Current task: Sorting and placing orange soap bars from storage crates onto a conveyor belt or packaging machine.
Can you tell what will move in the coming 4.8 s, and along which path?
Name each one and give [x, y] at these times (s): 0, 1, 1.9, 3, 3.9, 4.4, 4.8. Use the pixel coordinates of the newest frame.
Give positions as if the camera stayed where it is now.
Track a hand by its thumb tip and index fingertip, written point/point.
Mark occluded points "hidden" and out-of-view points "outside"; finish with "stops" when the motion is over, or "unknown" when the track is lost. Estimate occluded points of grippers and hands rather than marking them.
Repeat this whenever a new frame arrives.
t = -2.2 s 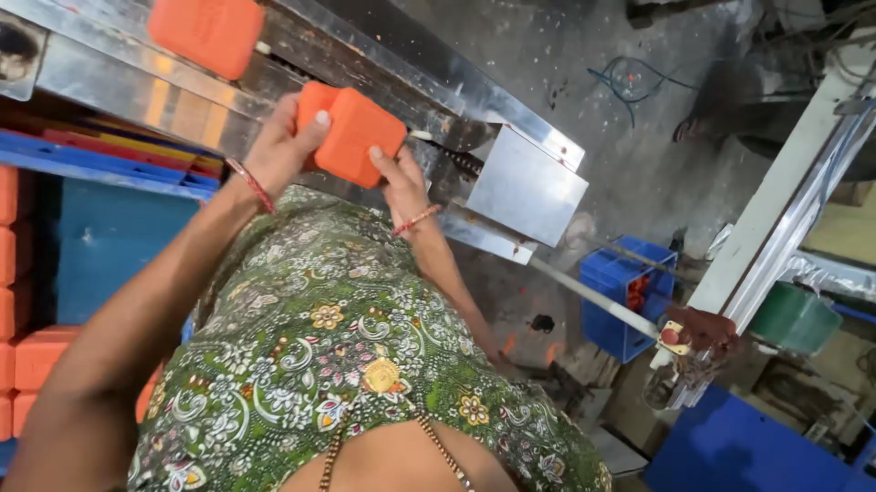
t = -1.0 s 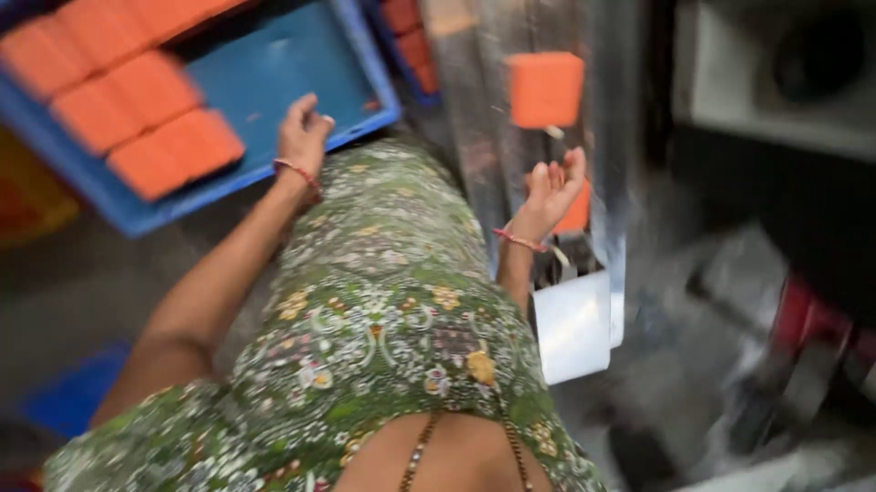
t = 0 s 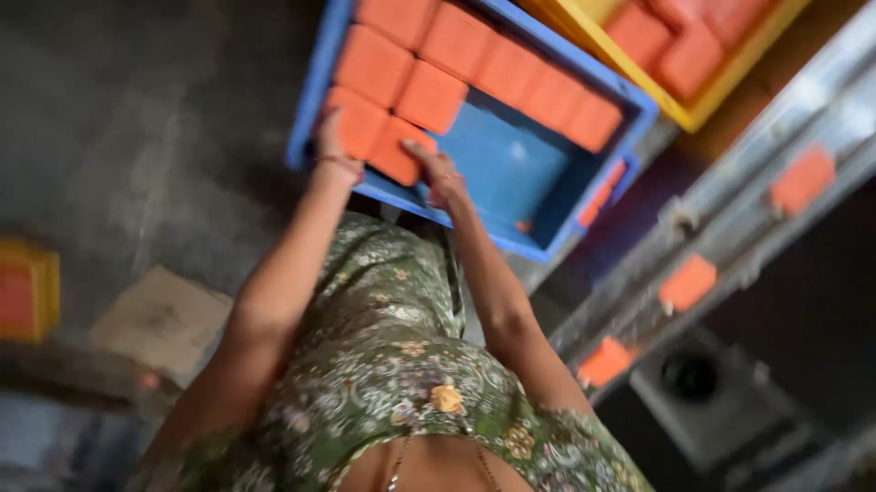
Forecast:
stack of orange soap bars: [401, 150] [676, 296] [610, 318] [633, 303] [611, 286] hidden hidden
stack of orange soap bars: [353, 123] [306, 118] [371, 122] [705, 283] [655, 237] [601, 294] [575, 305]
stack of orange soap bars: [430, 97] [430, 97] [430, 97] [430, 97] [430, 97] [430, 97] [371, 59]
left hand: [340, 106]/[349, 99] [238, 67]/[207, 59] [287, 69]/[237, 39] [562, 180]/[564, 141] [586, 186]/[588, 171] outside/[248, 35] outside
right hand: [407, 142]/[414, 158] [627, 281]/[631, 276] [587, 306]/[599, 315] [605, 300]/[613, 303] [556, 220]/[573, 198] [605, 301]/[603, 291] [581, 310]/[579, 311]

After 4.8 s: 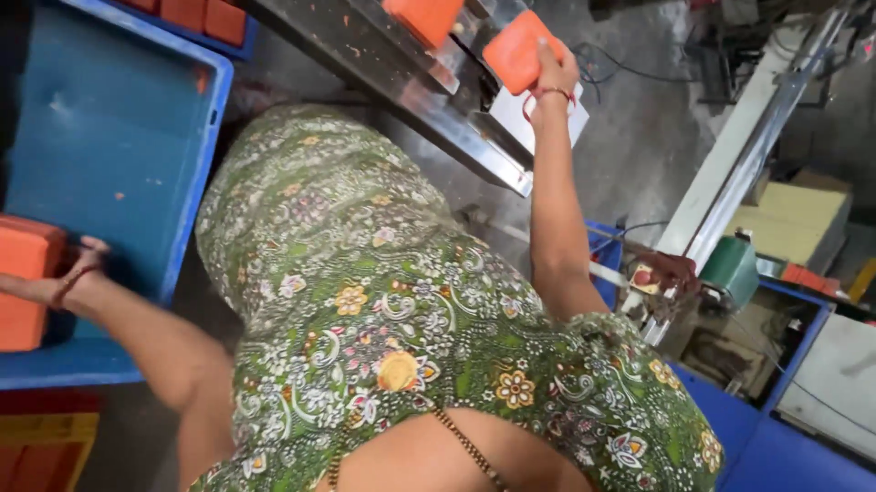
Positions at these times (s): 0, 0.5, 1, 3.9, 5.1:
stack of orange soap bars: [523, 52] [450, 33] [453, 31] hidden hidden
stack of orange soap bars: [27, 260] [22, 242] [237, 67] [473, 6] hidden
stack of orange soap bars: [19, 323] [19, 323] [19, 323] hidden [536, 5]
left hand: outside/[15, 232] outside [235, 100]/[188, 38] unknown
right hand: [544, 40]/[548, 38] [476, 33]/[493, 20] [255, 69]/[251, 15] outside [564, 3]/outside

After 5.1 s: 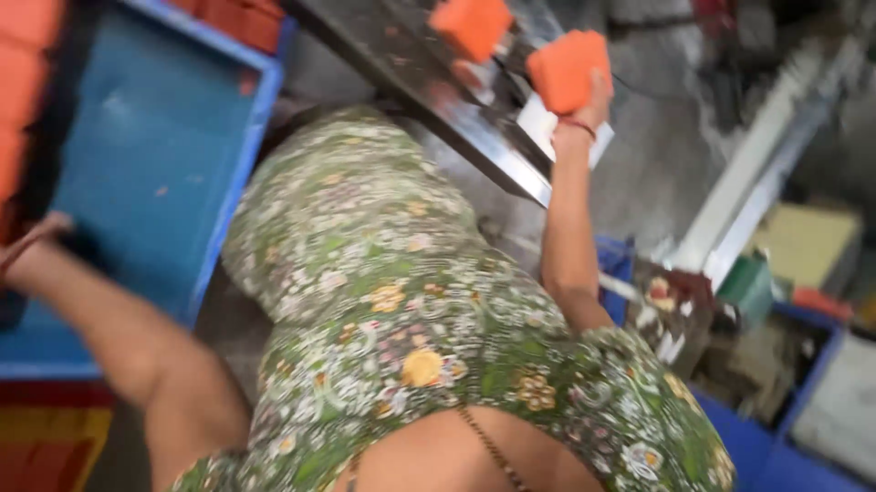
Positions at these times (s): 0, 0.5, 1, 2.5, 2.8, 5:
stack of orange soap bars: [569, 71] [537, 51] [524, 39] [591, 36] [637, 81] hidden
stack of orange soap bars: hidden hidden [84, 236] [180, 185] [398, 54] [597, 97]
right hand: [595, 70]/[593, 56] [557, 53]/[554, 45] [517, 12]/[545, 15] [549, 0]/outside [439, 54]/[430, 12] [568, 89]/[618, 77]

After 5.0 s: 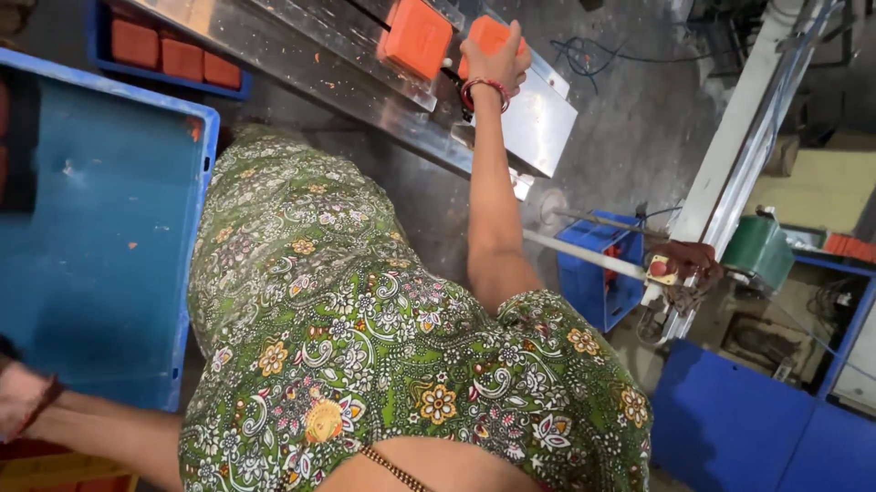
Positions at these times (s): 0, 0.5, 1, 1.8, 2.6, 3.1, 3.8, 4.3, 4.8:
stack of orange soap bars: [493, 48] [484, 62] [433, 29] hidden hidden hidden hidden hidden hidden
stack of orange soap bars: hidden hidden outside [413, 71] [448, 75] [428, 40] [515, 29] [443, 41] [429, 27]
stack of orange soap bars: outside outside outside outside outside outside outside [4, 321] outside
right hand: [466, 46]/[519, 20] [456, 63]/[501, 38] [227, 116]/[227, 46] [446, 78]/[420, 44] [469, 65]/[468, 55] [445, 7]/[489, 15] [499, 25]/outside [425, 34]/outside [300, 35]/outside

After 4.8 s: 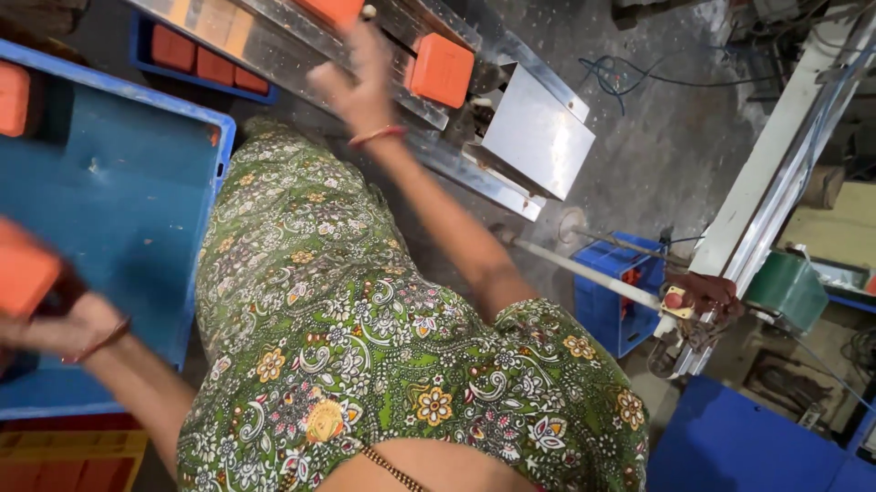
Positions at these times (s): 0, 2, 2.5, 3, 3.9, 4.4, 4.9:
stack of orange soap bars: [23, 269] [495, 141] [480, 151] [478, 136] hidden hidden hidden
stack of orange soap bars: [12, 98] hidden hidden [54, 334] [409, 162] [477, 119] [464, 94]
right hand: [320, 74]/[341, 26] [475, 138]/[532, 121] [461, 151]/[511, 129] [436, 126]/[458, 99] [426, 162]/[453, 137] [488, 110]/[511, 99] [478, 85]/[500, 66]

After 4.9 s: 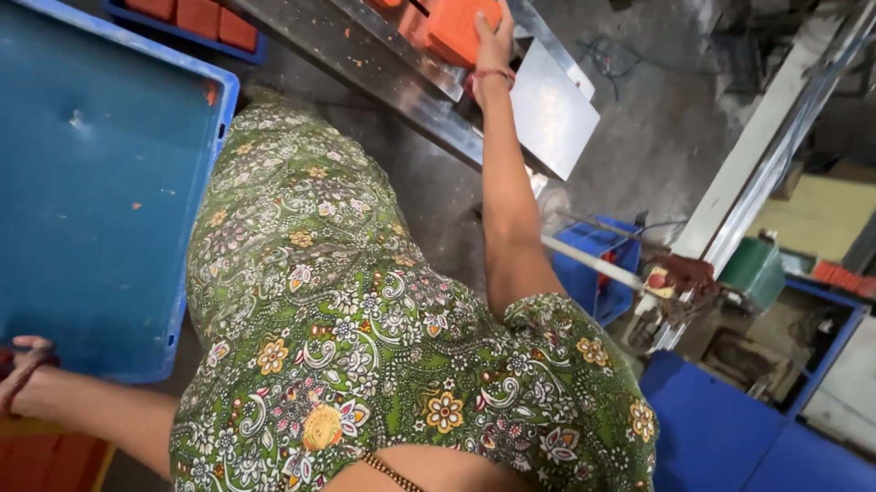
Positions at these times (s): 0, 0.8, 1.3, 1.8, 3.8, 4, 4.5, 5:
blue plastic crate: [103, 191] [103, 191] [103, 191] [103, 191] [124, 244] [131, 246] [111, 321] [90, 404]
stack of orange soap bars: [463, 25] [519, 45] [497, 35] [471, 49] hidden hidden hidden hidden
stack of orange soap bars: hidden [18, 287] [21, 269] [25, 246] [497, 79] [524, 89] [489, 65] [460, 48]
right hand: [477, 16]/outside [494, 48]/[540, 20] [467, 36]/[510, 10] [343, 40]/[356, 6] [470, 81]/[534, 58] [492, 89]/[550, 65] [461, 76]/[503, 43] outside

